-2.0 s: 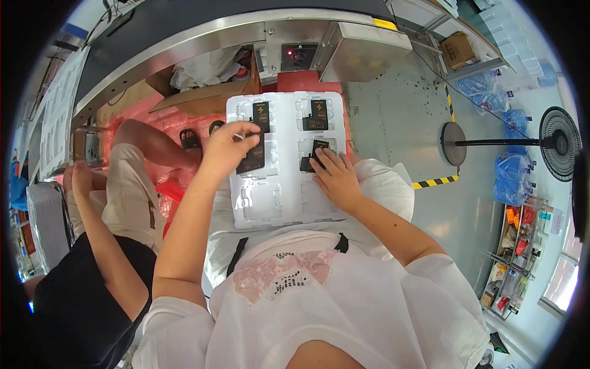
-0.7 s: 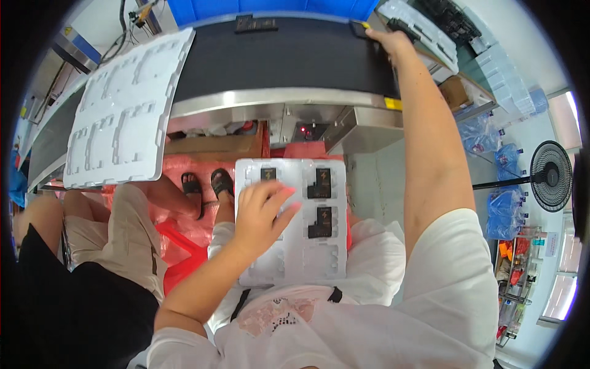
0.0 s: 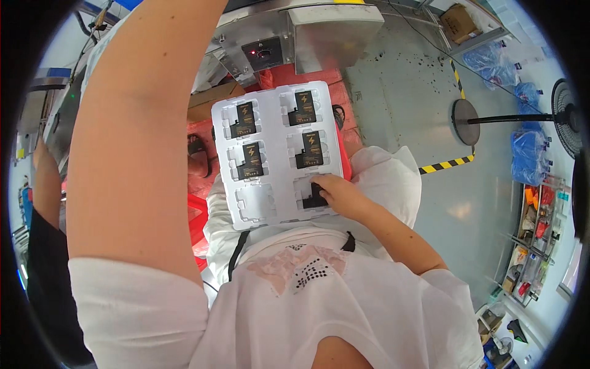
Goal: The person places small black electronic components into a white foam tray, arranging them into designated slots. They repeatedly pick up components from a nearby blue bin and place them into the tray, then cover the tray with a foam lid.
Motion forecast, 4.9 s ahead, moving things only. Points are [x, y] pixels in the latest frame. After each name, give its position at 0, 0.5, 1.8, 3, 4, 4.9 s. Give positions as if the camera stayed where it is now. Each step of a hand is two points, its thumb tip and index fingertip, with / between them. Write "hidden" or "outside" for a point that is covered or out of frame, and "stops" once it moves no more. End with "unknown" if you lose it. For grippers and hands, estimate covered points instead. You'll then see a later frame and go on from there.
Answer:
white six-slot tray: [102, 101] [102, 101] [284, 121] [283, 161] [279, 157] [279, 157]
black L-shaped battery: hidden hidden hidden outside [268, 34] [305, 108]
black L-shaped battery: hidden hidden hidden [118, 33] hidden [249, 118]
right hand: [322, 190]/[313, 175] [320, 205]/[318, 188] [238, 216]/[230, 199] [350, 138]/[355, 138] [285, 20]/[287, 2] [299, 138]/[299, 114]

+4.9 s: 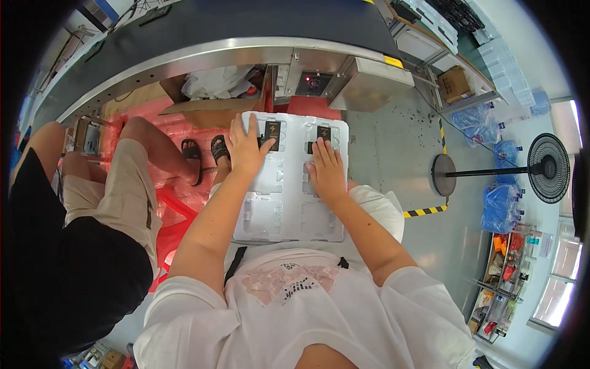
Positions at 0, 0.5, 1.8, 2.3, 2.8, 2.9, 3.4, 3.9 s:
black L-shaped battery: [155, 16] hidden [330, 157] [324, 179] stops
black L-shaped battery: [94, 51] [94, 51] [284, 55] [264, 173] stops
black L-shaped battery: hidden hidden hidden hidden hidden outside [359, 10] [368, 129]
left hand: [271, 138]/[252, 113] [275, 160]/[265, 140] [287, 35]/[286, 25] [265, 159]/[266, 152] [267, 167]/[261, 145] [271, 160]/[263, 137] outside outside
right hand: [309, 165]/[315, 144] [326, 152]/[324, 141] [340, 151]/[338, 139] [321, 192]/[322, 178] [389, 73]/[386, 64] [396, 18]/[401, 15] [359, 5]/[379, 15] [384, 121]/[380, 107]

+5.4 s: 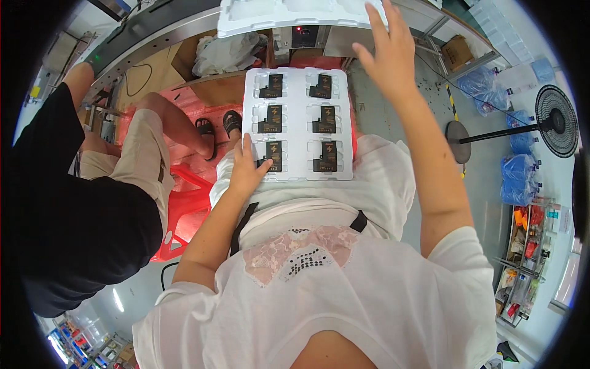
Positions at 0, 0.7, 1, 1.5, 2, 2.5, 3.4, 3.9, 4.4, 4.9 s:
white six-slot tray: [300, 13] [291, 119] [299, 123] stops
black L-shaped battery: hidden outside outside outside outside outside [316, 79] [319, 84] stops
black L-shaped battery: hidden outside outside outside outside outside [271, 85] stops
black L-shaped battery: hidden [100, 21] [100, 21] [100, 21] [100, 21] [100, 21] [100, 21] outside outside [327, 118]
black L-shaped battery: hidden hidden hidden hidden outside outside outside [194, 32] [237, 74] [272, 111]
left hand: [270, 162]/[245, 134] [223, 121]/[234, 125] [251, 127]/[251, 126] [242, 130]/[239, 126] outside outside [269, 97]/[262, 79] outside outside [279, 101]/[280, 100]
right hand: [365, 36]/[371, 11] [312, 135]/[317, 105] [339, 130]/[347, 133] [346, 134]/[359, 139] outside [339, 8]/outside [322, 92]/[313, 78] outside outside [335, 120]/[328, 105]

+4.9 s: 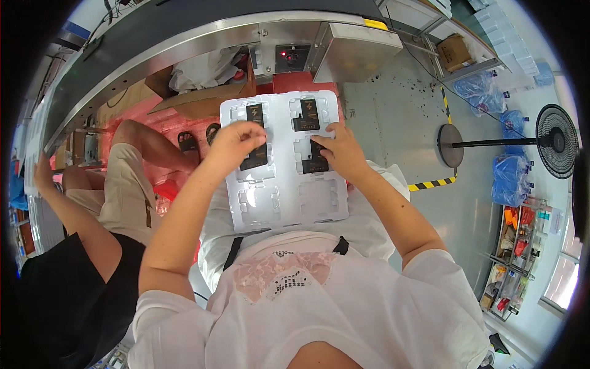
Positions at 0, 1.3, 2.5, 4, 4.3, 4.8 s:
white six-slot tray: [37, 138] [37, 138] [37, 138] [37, 138] [352, 11] [392, 51]
left hand: [262, 140]/[263, 137] outside [261, 198]/[260, 193] [250, 205]/[232, 181] [271, 180]/[254, 156] [261, 182]/[254, 159]
right hand: [324, 152]/[317, 136] outside [321, 217]/[320, 202] [346, 162]/[351, 144] [433, 48]/[450, 54] [468, 103]/[458, 94]

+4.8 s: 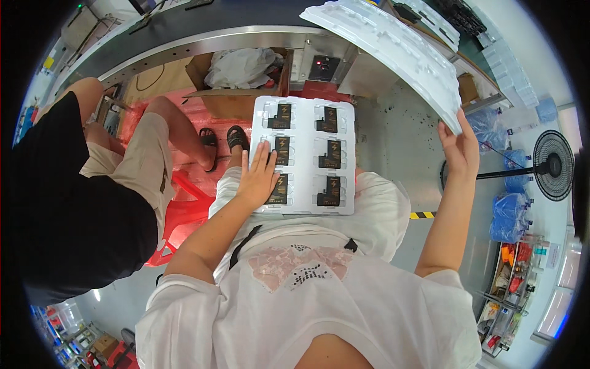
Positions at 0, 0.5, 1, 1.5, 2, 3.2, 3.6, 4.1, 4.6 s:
white six-slot tray: [396, 55] [446, 135] [304, 159] [302, 151] stops
black L-shaped battery: outside outside outside [385, 20] [377, 100] [332, 121] stops
black L-shaped battery: [198, 4] [198, 4] [198, 4] [198, 4] [359, 13] [285, 116] [281, 114] stops
black L-shaped battery: [140, 25] [140, 25] [140, 25] [140, 25] [140, 25] [363, 1] outside [333, 155] [327, 158]
black L-shaped battery: hidden hidden [134, 30] [134, 30] [134, 30] [134, 30] [163, 34] [214, 47] [276, 73]
left hand: [277, 174]/[274, 151] [332, 143]/[323, 117] [262, 145]/[257, 136] [296, 78]/[298, 63] [359, 9]/[362, 5] [289, 110]/[283, 89] [280, 35]/[277, 35] [339, 6]/[342, 2] [309, 43]/[307, 35]
right hand: [460, 112]/[453, 107] [454, 221]/[451, 207] [367, 229]/[355, 217] [388, 22]/[391, 27] [392, 87]/[387, 74] [371, 5]/[386, 15] [396, 3]/[398, 1] [335, 160]/[333, 147] [322, 176]/[321, 160]

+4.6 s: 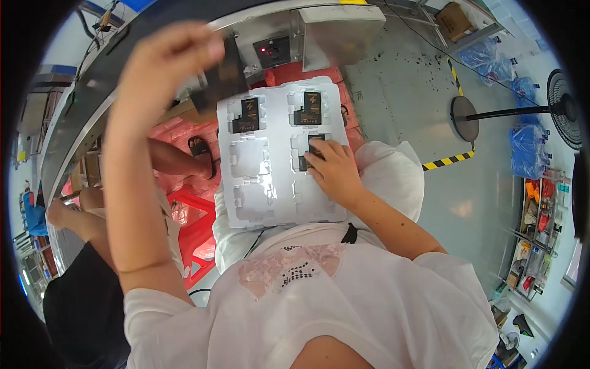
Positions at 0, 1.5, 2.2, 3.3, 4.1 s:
black L-shaped battery: [221, 78] [254, 165] stops
black L-shaped battery: hidden outside [322, 174] [324, 188] [324, 188]
black L-shaped battery: hidden [136, 28] hidden outside [277, 186]
left hand: [219, 50]/[219, 34] [251, 181]/[235, 170] [221, 156]/[209, 146] [250, 203]/[231, 186] [260, 204]/[246, 187]
right hand: [313, 172]/[307, 155] outside [336, 165]/[327, 151] outside [278, 188]/[271, 172]

